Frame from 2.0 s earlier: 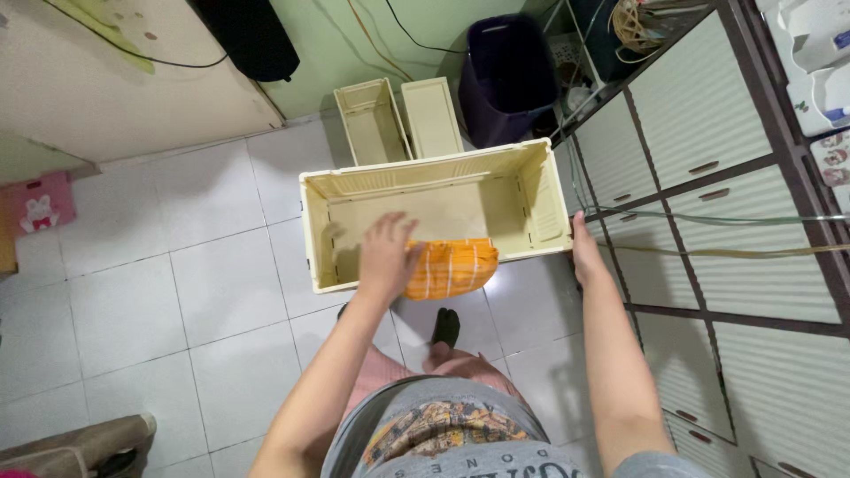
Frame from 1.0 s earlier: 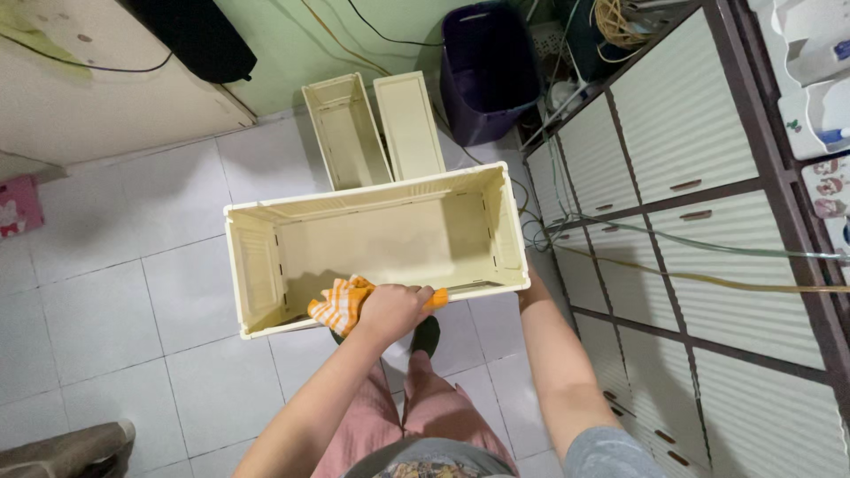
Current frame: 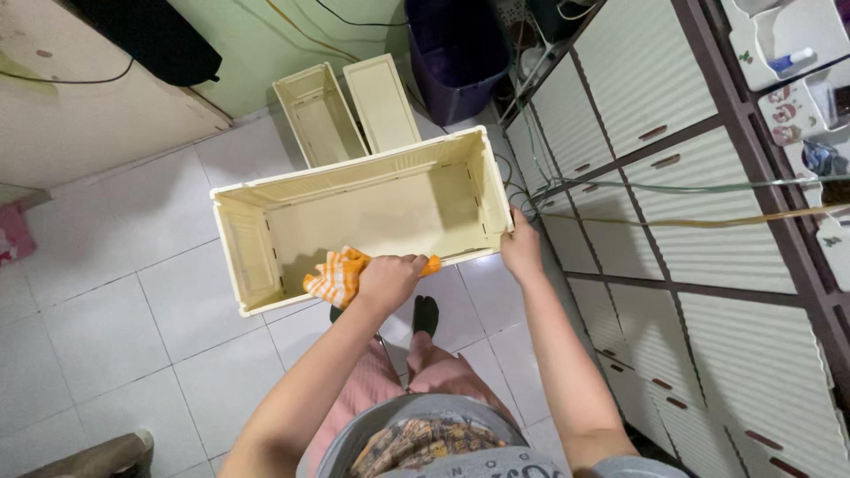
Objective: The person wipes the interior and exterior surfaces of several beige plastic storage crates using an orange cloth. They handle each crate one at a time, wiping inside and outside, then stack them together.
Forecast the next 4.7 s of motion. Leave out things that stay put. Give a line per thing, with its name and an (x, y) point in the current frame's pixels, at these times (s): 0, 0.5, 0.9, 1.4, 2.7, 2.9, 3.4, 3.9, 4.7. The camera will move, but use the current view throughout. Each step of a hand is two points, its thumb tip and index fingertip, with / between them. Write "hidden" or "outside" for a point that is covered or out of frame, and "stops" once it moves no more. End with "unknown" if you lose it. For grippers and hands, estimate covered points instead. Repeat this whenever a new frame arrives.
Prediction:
orange striped cloth: (347, 276) (417, 247) (429, 245) (452, 142) stops
tall stack of beige crates: (364, 220) (449, 206) (451, 210) (279, 189) (317, 255) stops
beige crate with brown handles: (320, 117) (320, 117) (320, 117) (320, 117) (279, 118) (260, 143) (190, 209) (161, 175) (168, 240)
left hand: (414, 271)/(418, 265) (481, 272)/(484, 264) (483, 291)/(490, 252) (255, 188)/(253, 165) (248, 200)/(248, 190) (233, 197)/(226, 178) (186, 229)/(143, 184) (40, 211)/outside (59, 249)/(53, 230)
right hand: (507, 231)/(510, 202) (577, 258)/(584, 237) (563, 248)/(596, 231) (286, 185)/(284, 144) (284, 180)/(284, 174) (258, 170)/(265, 160) (217, 176)/(200, 173) (207, 247)/(195, 219) (120, 256)/(117, 233)

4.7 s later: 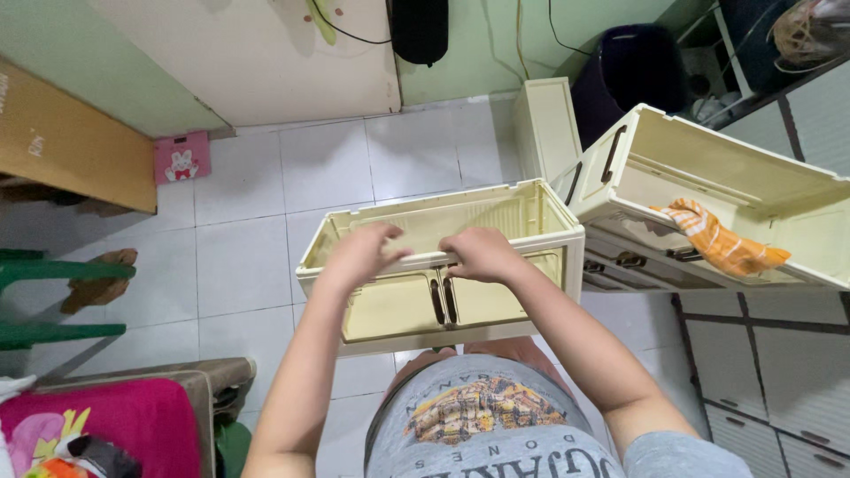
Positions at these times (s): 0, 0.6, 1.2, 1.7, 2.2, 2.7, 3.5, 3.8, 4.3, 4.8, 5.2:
orange striped cloth: (717, 240) (717, 240) (717, 240) (717, 240) (717, 240) (717, 240) (727, 351) outside outside outside outside
beige crate with brown handles: (441, 266) (487, 226) (580, 176) (765, 194) (820, 217) (789, 226) (826, 237) (837, 242) (827, 246) (821, 248) (823, 251)
left hand: (408, 255)/(396, 237) (479, 236)/(466, 214) (655, 200)/(643, 166) (778, 216)/(770, 181) (761, 270)/(773, 252) (737, 283)/(750, 265) (749, 260)/(763, 260) (747, 271)/(765, 270) (761, 295)/(775, 259) (616, 203)/(620, 165) (617, 212)/(634, 171)
right hand: (448, 275)/(447, 255) (535, 248)/(549, 220) (707, 221)/(753, 197) (826, 257)/outside (821, 300)/outside (776, 327)/(837, 323) (729, 367)/(764, 354) outside outside outside outside

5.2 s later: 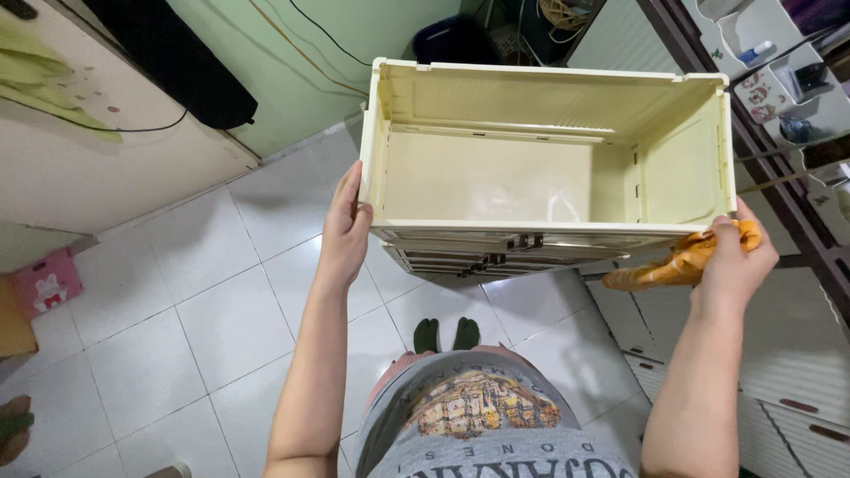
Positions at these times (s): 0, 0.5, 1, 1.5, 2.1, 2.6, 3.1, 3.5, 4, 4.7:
orange striped cloth: (685, 260) (688, 258) (712, 256) (743, 259) (777, 14) outside outside outside (617, 2) (471, 173)
beige crate with brown handles: (542, 159) (539, 156) (531, 158) (533, 159) (558, 139) (550, 146) (559, 158) (564, 129) (564, 129) (558, 157)
left hand: (367, 205)/(361, 162) (363, 205)/(359, 161) (359, 204)/(362, 154) (379, 186)/(377, 147) (430, 14)/(415, 12) (410, 34)/(396, 71) (427, 57)/(407, 70) (587, 114)/(599, 43) (537, 113)/(534, 123) (398, 115)/(383, 85)
right hand: (722, 219)/(729, 195) (712, 221)/(722, 197) (699, 225)/(711, 201) (713, 216)/(733, 199) (712, 35)/(725, 46) (706, 46)/(717, 65) (716, 23)/(759, 20) (636, 15)/(637, 28) (571, 118)/(591, 55) (498, 244)/(473, 221)

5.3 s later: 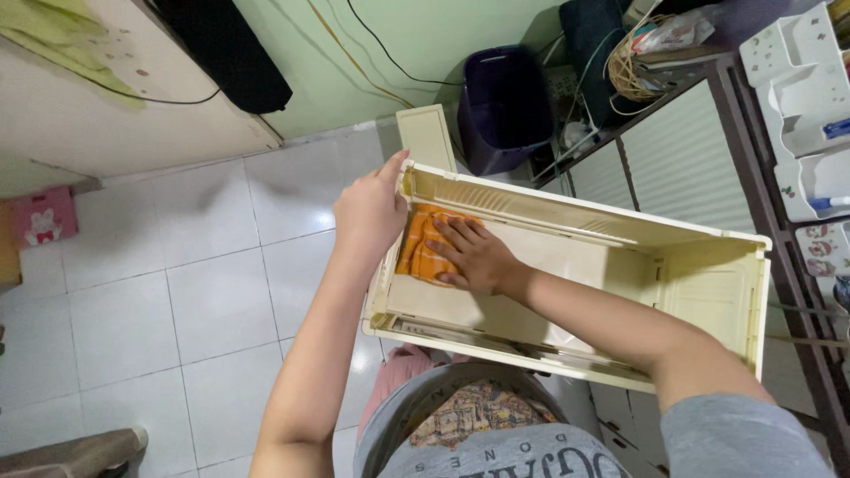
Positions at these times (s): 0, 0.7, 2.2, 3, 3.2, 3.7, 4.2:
orange striped cloth: (430, 244) (488, 251) (496, 273) (506, 254) (562, 259) (496, 250) (377, 250)
beige crate with brown handles: (558, 276) (515, 263) (494, 255) (491, 257) (497, 255) (496, 259) (486, 256)
left hand: (392, 200)/(403, 152) (326, 185)/(339, 138) (331, 169)/(355, 138) (332, 178)/(363, 150) (330, 179)/(364, 152) (334, 173)/(355, 147) (312, 155)/(337, 155)
right hand: (441, 278)/(431, 240) (497, 284)/(482, 244) (505, 279)/(500, 252) (507, 265)/(501, 232) (546, 266)/(556, 223) (480, 249)/(503, 219) (378, 260)/(381, 239)

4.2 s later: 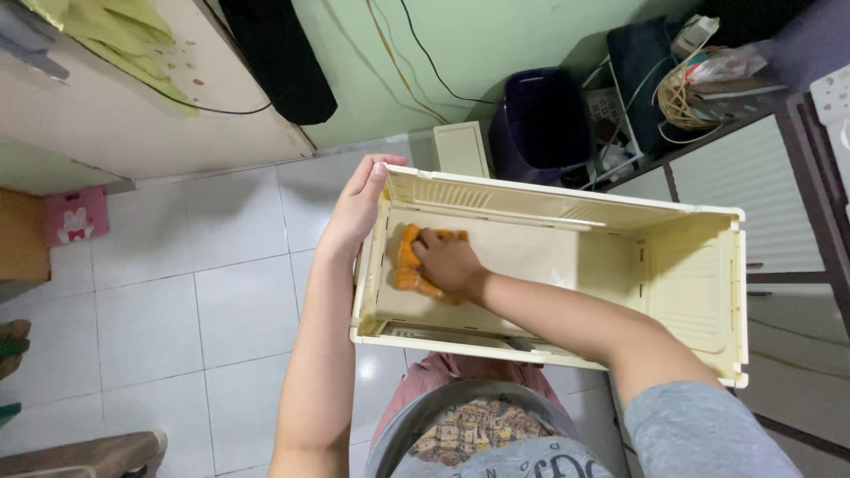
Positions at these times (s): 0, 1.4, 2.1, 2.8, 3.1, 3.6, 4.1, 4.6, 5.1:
orange striped cloth: (418, 262) (445, 174) (608, 180) (686, 191) (752, 167) (750, 203) (775, 286) (821, 288) (812, 257)
beige crate with brown handles: (545, 270) (531, 272) (570, 265) (570, 260) (580, 248) (569, 241) (582, 227) (581, 228) (571, 228)
left hand: (380, 164)/(402, 165) (379, 172)/(379, 166) (427, 159)/(427, 152) (518, 171)/(515, 170) (563, 197)/(574, 150) (669, 345)/(656, 315) (655, 332)/(636, 304) (563, 309)/(562, 293) (564, 306)/(554, 291)
right hand: (419, 271)/(423, 251) (425, 206)/(452, 171) (569, 196)/(606, 181) (664, 214)/(700, 195) (753, 172)/(764, 167) (737, 237)/(783, 191) (794, 309)/(799, 276) (849, 307)/outside (831, 282)/(844, 264)

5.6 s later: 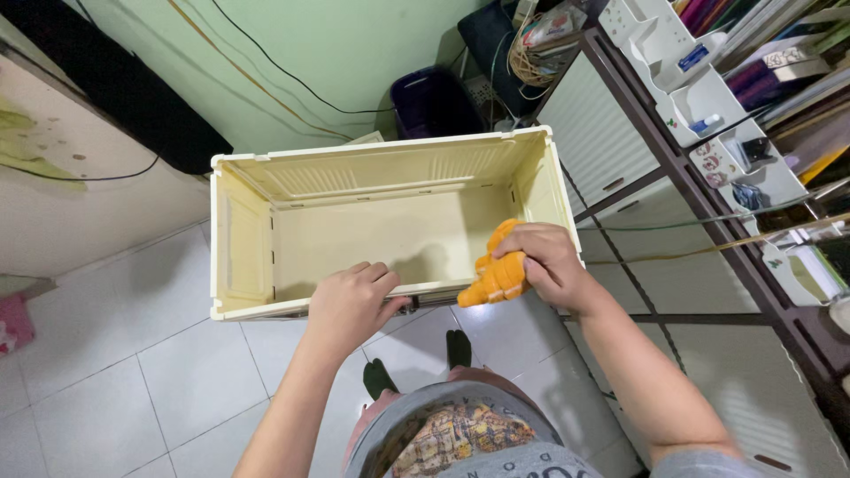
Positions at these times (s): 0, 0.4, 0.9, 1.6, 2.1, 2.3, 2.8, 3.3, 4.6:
orange striped cloth: (499, 272) (522, 271) (439, 302) (394, 318) (381, 322) (430, 323) (313, 334) (234, 327) (325, 332)
beige crate with brown handles: (393, 224) (387, 229) (382, 239) (368, 253) (361, 261) (361, 261) (367, 254) (364, 249) (343, 257)
left hand: (405, 303)/(389, 290) (403, 301)/(387, 293) (388, 317)/(375, 305) (301, 338)/(284, 330) (285, 337)/(259, 320) (207, 299)/(183, 271) (195, 285)/(199, 255) (194, 291)/(199, 260) (175, 300)/(153, 268)
right hand: (524, 261)/(501, 251) (501, 306)/(508, 267) (434, 325)/(430, 295) (386, 340)/(395, 311) (380, 350)/(373, 315) (426, 342)/(427, 308) (291, 358)/(301, 327) (214, 365)/(192, 349) (320, 350)/(316, 349)

